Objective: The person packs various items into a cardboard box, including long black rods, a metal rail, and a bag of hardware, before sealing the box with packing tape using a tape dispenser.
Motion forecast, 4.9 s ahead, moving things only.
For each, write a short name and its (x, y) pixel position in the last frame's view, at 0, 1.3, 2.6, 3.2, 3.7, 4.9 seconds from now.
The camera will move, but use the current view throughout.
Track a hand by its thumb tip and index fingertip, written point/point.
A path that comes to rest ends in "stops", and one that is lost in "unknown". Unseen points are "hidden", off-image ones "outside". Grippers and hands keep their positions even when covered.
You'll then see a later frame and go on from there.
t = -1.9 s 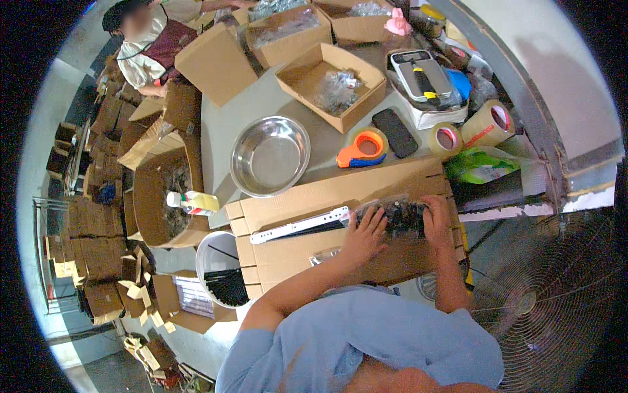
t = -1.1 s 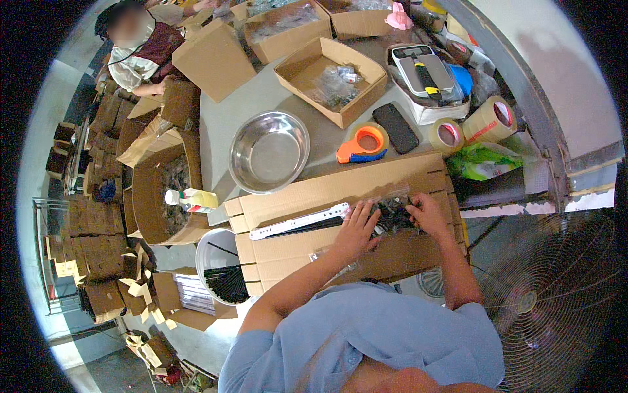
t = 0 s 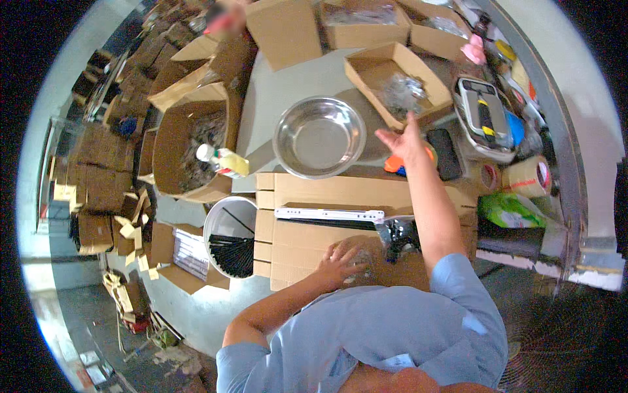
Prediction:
shallow open cardboard tray: (397, 86) (382, 206) (350, 189) (345, 242) (430, 104) (391, 88)
large clear bag of silver hardware: (403, 94) (383, 207) (330, 206) (316, 221) (305, 234) (300, 231)
small clear bag of metal parts: (359, 265) (368, 266) (371, 279) (368, 267) (365, 257) (354, 236)
left hand: (356, 280)/(370, 264) (362, 279)/(378, 265) (360, 272)/(377, 265) (360, 268)/(370, 253) (354, 271)/(369, 256) (340, 240)/(348, 219)
right hand: (418, 114)/(399, 123) (435, 242)/(432, 232) (394, 238)/(400, 215) (408, 254)/(418, 223) (463, 162)/(461, 148) (384, 223)/(380, 212)

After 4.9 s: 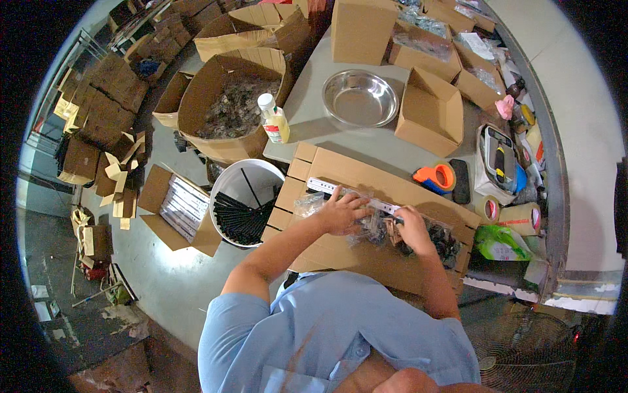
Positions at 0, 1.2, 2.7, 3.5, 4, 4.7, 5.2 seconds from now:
long folding cardboard box: (365, 244) (394, 235) (414, 231) (416, 235) (404, 233) (393, 226) (395, 235)
orange and blue tape dispenser: (437, 178) (437, 178) (437, 178) (437, 178) (437, 178) (457, 229) (451, 242)
large clear bag of silver hardware: (329, 209) hidden (349, 211) (349, 211) hidden hidden hidden
small clear bag of metal parts: (373, 228) (374, 213) hidden hidden hidden hidden hidden
left hand: (358, 229)/(372, 211) (361, 218)/(362, 193) (392, 259)/(417, 221) (392, 258)/(409, 232) (398, 259)/(419, 241) (412, 262)/(428, 248) (411, 260)/(425, 249)
right hand: (400, 223)/(398, 213) (411, 239)/(423, 220) (450, 252)/(449, 257) (433, 262)/(452, 237) (423, 264)/(433, 230) (458, 213)/(463, 204) (452, 228)/(453, 229)

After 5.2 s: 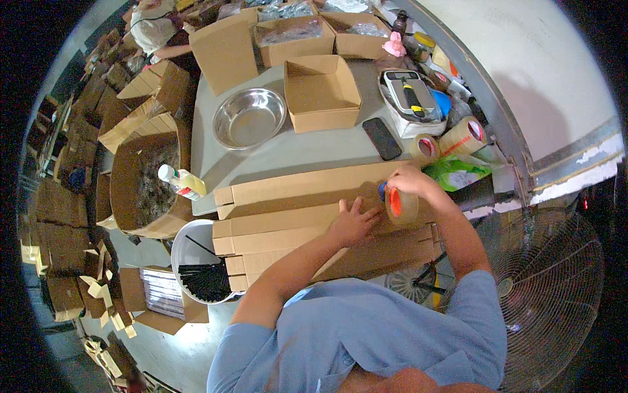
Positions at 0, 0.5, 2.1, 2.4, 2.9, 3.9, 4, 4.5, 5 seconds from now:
long folding cardboard box: (329, 229) (335, 227) (305, 227) (314, 224) (304, 234) (281, 233) (285, 234) (291, 224) (283, 238)
orange and blue tape dispenser: (396, 200) (396, 258) (305, 280) (315, 281) (338, 241) (338, 241) (338, 241) (320, 222) (232, 237)
left hand: (370, 237)/(377, 219) (369, 236)/(378, 214) (285, 249)/(286, 227) (299, 242)/(297, 217) (282, 247)/(277, 228) (247, 229)/(240, 237) (247, 229)/(236, 235) (248, 226)/(244, 231) (218, 230)/(230, 223)
right hand: (390, 187)/(394, 186) (395, 253)/(393, 239) (298, 269)/(300, 257) (301, 260)/(307, 258) (310, 228)/(306, 204) (234, 221)/(240, 216) (239, 216)/(239, 205) (316, 249)/(321, 231) (255, 239)/(232, 224)

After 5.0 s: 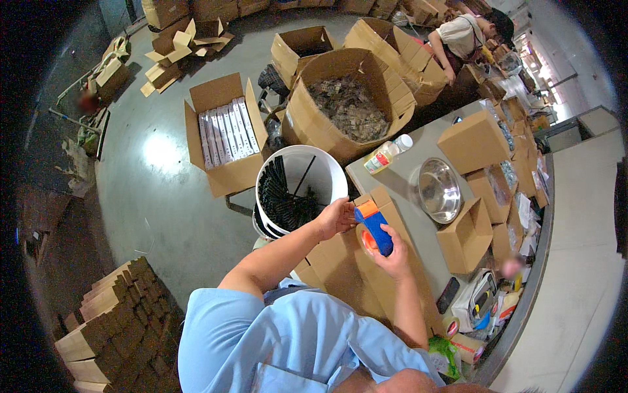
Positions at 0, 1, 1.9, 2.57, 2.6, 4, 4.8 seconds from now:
long folding cardboard box: (378, 270) (380, 274) (379, 284) stops
orange and blue tape dispenser: (374, 231) (397, 252) (387, 250) (402, 255) (399, 255) (379, 258) (388, 257)
left hand: (356, 203)/(361, 210) (361, 218)/(359, 222) (369, 232)/(368, 225) (367, 230)/(368, 224) (368, 230)/(368, 226) (369, 228)/(367, 233) (378, 226)/(376, 238)
right hand: (374, 250)/(384, 226) (417, 251)/(405, 244) (408, 249)/(395, 244) (426, 256)/(412, 248) (424, 256)/(410, 248) (382, 281)/(392, 253) (389, 282)/(401, 254)

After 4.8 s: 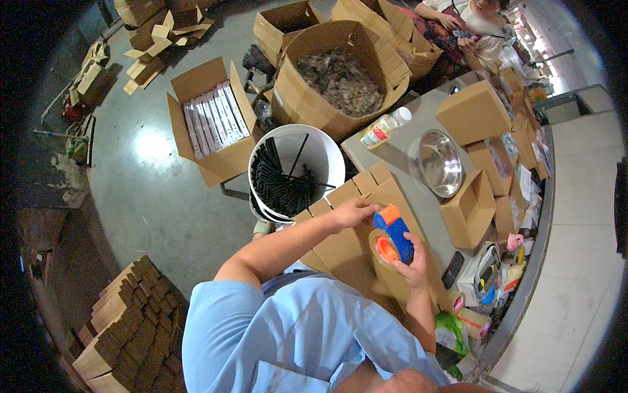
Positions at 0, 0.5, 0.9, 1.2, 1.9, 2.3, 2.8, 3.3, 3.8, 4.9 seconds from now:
long folding cardboard box: (383, 267) (384, 263) (382, 258) (381, 264) (381, 255) (378, 248) (379, 253) (395, 270) (398, 287) (393, 291)
orange and blue tape dispenser: (391, 237) (396, 237) (387, 239) (392, 253) (396, 249) (398, 246) (404, 244) (433, 311) (433, 323) (433, 323)
left hand: (379, 205)/(378, 217) (377, 199)/(378, 212) (372, 208)/(373, 217) (371, 211)/(365, 220) (352, 193)/(345, 195) (349, 198)/(346, 190) (364, 210)/(356, 195) (362, 209)/(357, 184) (347, 258)/(369, 244) (399, 311)/(409, 304)
right hand: (394, 263)/(405, 234) (394, 264)/(406, 238) (384, 261)/(395, 239) (390, 278)/(400, 256) (395, 269)/(398, 245) (398, 263)/(399, 242) (394, 254)/(392, 234) (418, 319)/(421, 300) (405, 330)/(413, 335) (392, 311)/(396, 315)

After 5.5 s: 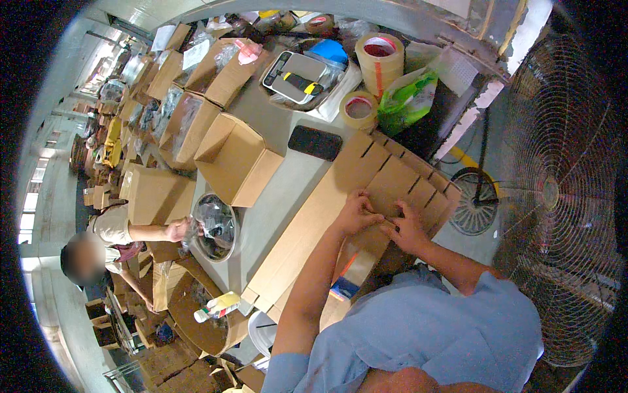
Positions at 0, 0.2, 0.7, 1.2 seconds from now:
long folding cardboard box: (353, 246) (355, 246) (349, 261) (348, 262)
orange and blue tape dispenser: (351, 275) (351, 275) (358, 258) (392, 204)
left hand: (380, 220)/(371, 211) (382, 217)/(374, 215) (372, 220)/(378, 222) (385, 230)/(382, 225)
right hand: (384, 229)/(391, 216) (385, 229)/(390, 217) (372, 246)/(366, 236) (393, 203)/(403, 186)

